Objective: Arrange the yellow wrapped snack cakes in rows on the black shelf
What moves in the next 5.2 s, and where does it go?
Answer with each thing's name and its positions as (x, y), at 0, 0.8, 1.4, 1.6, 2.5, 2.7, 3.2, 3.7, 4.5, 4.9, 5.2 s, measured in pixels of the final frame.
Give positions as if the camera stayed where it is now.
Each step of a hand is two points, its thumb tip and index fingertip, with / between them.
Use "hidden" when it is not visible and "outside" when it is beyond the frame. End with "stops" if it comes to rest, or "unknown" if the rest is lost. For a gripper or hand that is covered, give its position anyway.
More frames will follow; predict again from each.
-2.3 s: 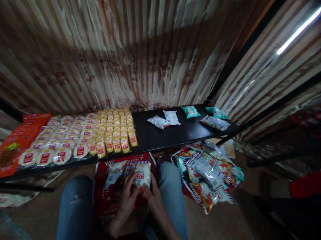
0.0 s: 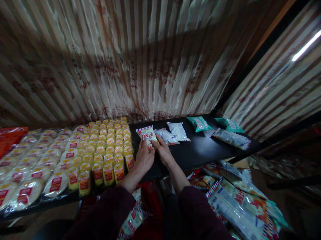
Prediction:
white snack bag with red lettering and striped edges: (147, 137) (147, 130) (140, 123) (138, 122) (135, 120) (135, 120) (134, 120) (135, 122) stops
left hand: (152, 147)/(148, 139) (151, 139)/(150, 137) (145, 131)/(143, 131) (143, 130)/(144, 131) (142, 129)/(142, 129) (142, 129)/(142, 128) unknown
right hand: (152, 140)/(154, 134) (150, 134)/(153, 131) (145, 129)/(144, 124) (142, 128)/(142, 122) unknown

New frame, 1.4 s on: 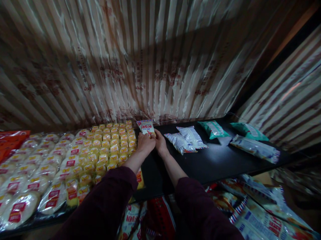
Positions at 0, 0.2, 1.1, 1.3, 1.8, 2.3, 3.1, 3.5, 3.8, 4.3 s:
white snack bag with red lettering and striped edges: (147, 129) (144, 127) (141, 125) (141, 125) (140, 125) (141, 127) stops

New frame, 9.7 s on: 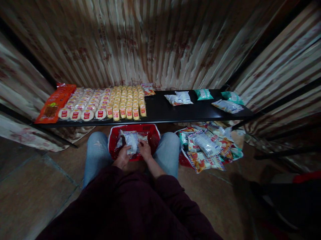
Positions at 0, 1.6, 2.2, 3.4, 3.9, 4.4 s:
white snack bag with red lettering and striped edges: (131, 142) (142, 143) (156, 127) (160, 100) (157, 97) (154, 94)
left hand: (132, 147)/(131, 143) (140, 143)/(139, 143) (154, 126)/(152, 126) (158, 109)/(156, 102) (159, 107)/(157, 102) (158, 103)/(156, 98)
right hand: (139, 145)/(138, 141) (143, 144)/(144, 140) (158, 128)/(156, 127) (164, 101)/(163, 102) (162, 99)/(161, 100) (159, 95)/(159, 96)

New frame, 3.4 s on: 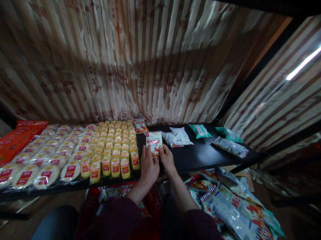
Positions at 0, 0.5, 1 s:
white snack bag with red lettering and striped edges: (154, 143) (150, 137) (146, 132)
left hand: (154, 158)/(149, 146) (154, 153)/(150, 144) (152, 145)/(149, 138)
right hand: (160, 146)/(157, 144) (155, 139)/(155, 139) (152, 133)/(151, 133)

